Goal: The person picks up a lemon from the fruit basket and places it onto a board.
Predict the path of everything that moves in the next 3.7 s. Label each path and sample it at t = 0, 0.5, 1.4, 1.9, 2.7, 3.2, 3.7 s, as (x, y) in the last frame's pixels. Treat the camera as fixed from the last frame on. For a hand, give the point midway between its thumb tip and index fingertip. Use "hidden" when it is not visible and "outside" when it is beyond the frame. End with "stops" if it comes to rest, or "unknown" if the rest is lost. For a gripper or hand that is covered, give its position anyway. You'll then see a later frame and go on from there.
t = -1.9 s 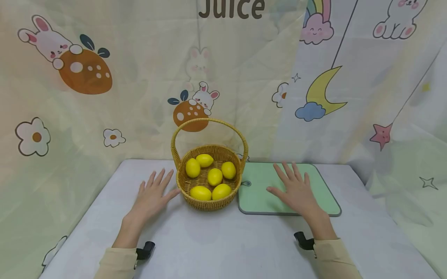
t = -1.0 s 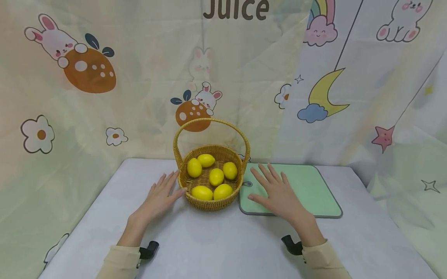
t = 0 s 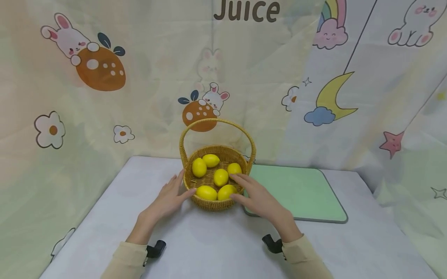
yellow lemon: (226, 192) (226, 192) (224, 193) (224, 192) (232, 179) (265, 187) (259, 268)
right hand: (231, 186) (225, 187) (223, 193) (223, 193) (231, 181) (256, 173) (260, 184)

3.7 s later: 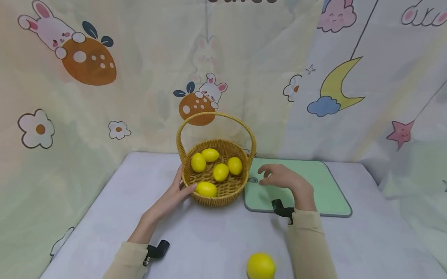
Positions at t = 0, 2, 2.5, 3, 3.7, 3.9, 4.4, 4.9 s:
yellow lemon: (261, 267) hidden hidden hidden (298, 241) (288, 219) (272, 181) (264, 167)

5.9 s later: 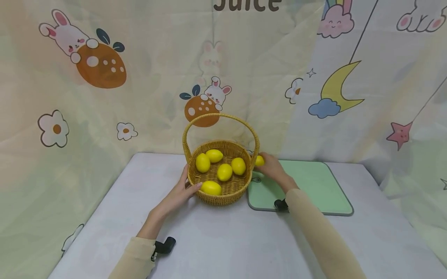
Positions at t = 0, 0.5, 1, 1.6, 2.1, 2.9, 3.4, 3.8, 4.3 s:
yellow lemon: (211, 188) (211, 188) (211, 188) (211, 188) (211, 188) (209, 188) (209, 187) (210, 186) (215, 179)
right hand: (256, 162) (259, 160) (264, 159) (263, 172) (240, 178) (211, 186) (207, 188) (209, 187) (214, 180)

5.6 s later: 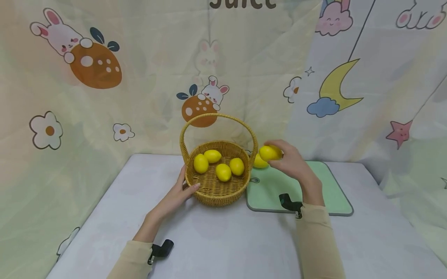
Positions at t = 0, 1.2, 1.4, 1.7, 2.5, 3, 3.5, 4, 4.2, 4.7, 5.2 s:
yellow lemon: (270, 153) (278, 162) stops
right hand: (268, 153) (283, 162) (283, 162) (284, 162) (277, 144) (254, 147) (231, 160) (222, 171) (222, 172) (225, 172) (222, 175)

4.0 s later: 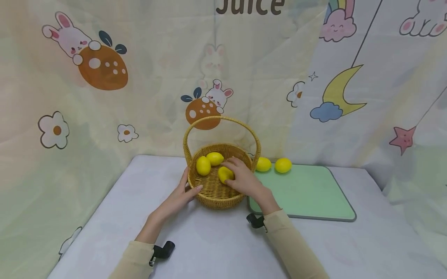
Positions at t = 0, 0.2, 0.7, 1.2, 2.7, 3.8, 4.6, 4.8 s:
yellow lemon: (226, 175) (225, 175) (224, 175) (224, 178) (231, 178) (257, 163) (266, 173) (263, 177)
right hand: (224, 173) (224, 174) (227, 174) (225, 178) (231, 178) (256, 164) (268, 175) (265, 178)

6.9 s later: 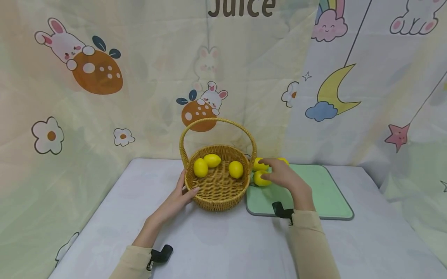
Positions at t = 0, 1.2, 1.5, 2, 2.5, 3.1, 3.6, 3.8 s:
yellow lemon: (236, 170) (236, 170) (234, 170) (229, 172) (225, 174) (226, 178) stops
right hand: (262, 170) (235, 170) (229, 170) (225, 169) (226, 174) (225, 180) stops

